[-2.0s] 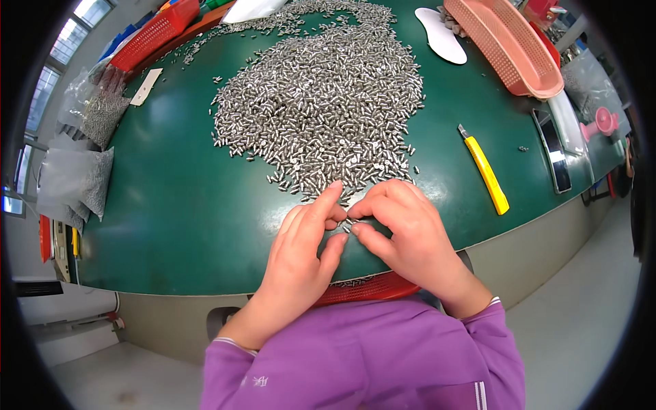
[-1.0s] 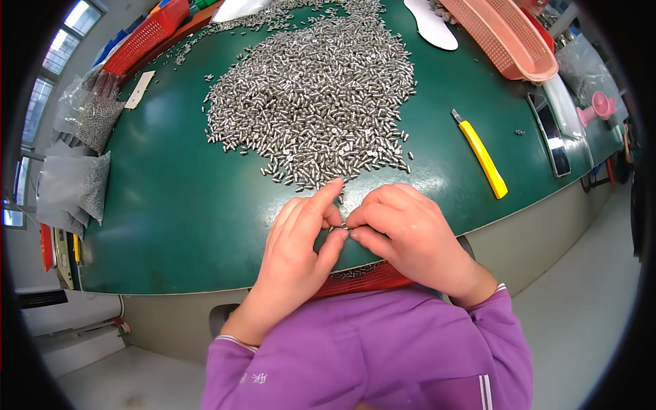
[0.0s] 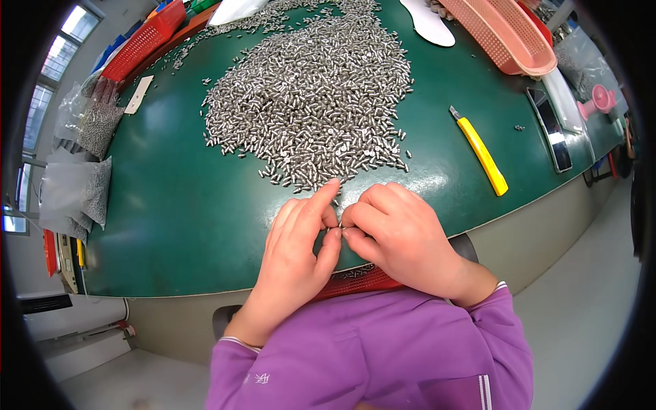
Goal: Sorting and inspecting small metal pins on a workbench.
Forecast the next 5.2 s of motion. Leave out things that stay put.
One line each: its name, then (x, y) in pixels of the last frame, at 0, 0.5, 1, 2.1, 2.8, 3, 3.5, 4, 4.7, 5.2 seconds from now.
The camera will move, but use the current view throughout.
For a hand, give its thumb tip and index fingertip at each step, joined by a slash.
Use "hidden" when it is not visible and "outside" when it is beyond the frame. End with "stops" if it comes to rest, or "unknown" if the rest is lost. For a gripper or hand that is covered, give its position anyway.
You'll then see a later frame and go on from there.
left hand: (330, 230)/(339, 179) (322, 233)/(330, 175) (322, 228)/(322, 168) (322, 235)/(310, 173) (323, 237)/(315, 177) (322, 237)/(314, 179) (331, 236)/(317, 173) (327, 238)/(310, 173) (313, 235)/(295, 171) (330, 238)/(316, 178)
right hand: (353, 231)/(357, 225) (355, 234)/(359, 224) (357, 222)/(344, 215) (348, 236)/(344, 224) (350, 232)/(346, 217) (351, 231)/(346, 219) (352, 229)/(346, 214) (355, 229)/(349, 212) (355, 225)/(348, 209) (349, 230)/(350, 221)

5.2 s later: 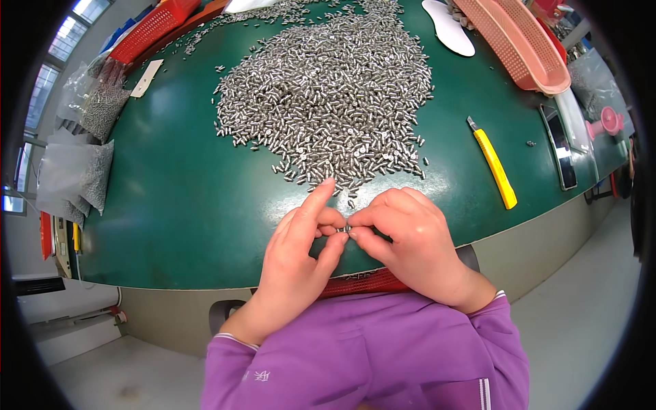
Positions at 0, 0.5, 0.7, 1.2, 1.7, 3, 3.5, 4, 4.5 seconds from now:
small bunch of metal pins: hidden hidden hidden hidden hidden (346, 216) (348, 227) (348, 231) (348, 234)
left hand: (339, 239)/(331, 178) (337, 242)/(334, 180) (334, 243)/(333, 181) (325, 244)/(331, 179) (326, 243)/(332, 180) (341, 228)/(330, 165) (332, 234)/(342, 180) (332, 233)/(337, 180) (335, 242)/(335, 187)
right hand: (360, 232)/(362, 224) (360, 239)/(365, 230) (361, 237)/(364, 230) (364, 230)/(362, 219) (358, 246)/(360, 227) (366, 219)/(363, 203) (364, 232)/(362, 224) stops

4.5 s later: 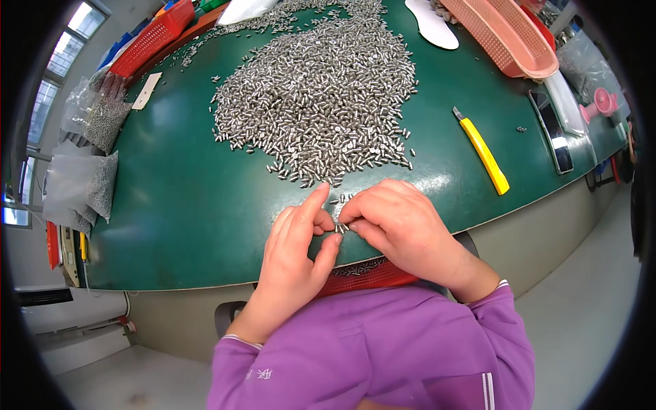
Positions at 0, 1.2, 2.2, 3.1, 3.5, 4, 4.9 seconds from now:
left hand: (331, 237)/(326, 182) (333, 237)/(326, 180) (333, 235)/(325, 180) (333, 236)/(318, 176) (333, 236)/(321, 176) (329, 236)/(320, 175) (334, 210)/(323, 152)
right hand: (355, 227)/(350, 219) (355, 233)/(359, 225) (354, 231)/(357, 223) (351, 230)/(357, 224) (352, 231)/(356, 224) (353, 233)/(355, 223) (352, 202)/(354, 197)

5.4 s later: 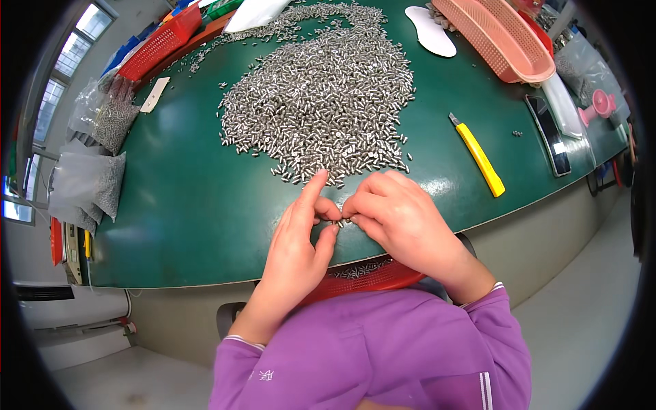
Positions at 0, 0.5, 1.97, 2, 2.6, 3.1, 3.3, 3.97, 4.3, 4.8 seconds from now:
small bunch of metal pins: (342, 221) (337, 222) (338, 230) (338, 230) (338, 230) (338, 230) (344, 245) hidden hidden hidden
small bunch of metal pins: hidden hidden hidden hidden hidden hidden hidden (337, 198) (340, 210) (340, 214)
left hand: (329, 227)/(326, 171) (323, 226)/(321, 164) (333, 236)/(326, 183) (333, 235)/(326, 182) (333, 238)/(322, 181) (326, 238)/(321, 182) (333, 252)/(332, 197) (328, 215)/(322, 163) (333, 221)/(329, 168) (333, 218)/(335, 173)
right hand: (358, 219)/(354, 214) (352, 221)/(348, 212) (350, 230)/(349, 219) (351, 230)/(349, 220) (354, 233)/(353, 222) (348, 237)/(348, 224) (352, 250)/(354, 240) (353, 204)/(349, 191) (359, 216)/(354, 205) (352, 220)/(354, 210)

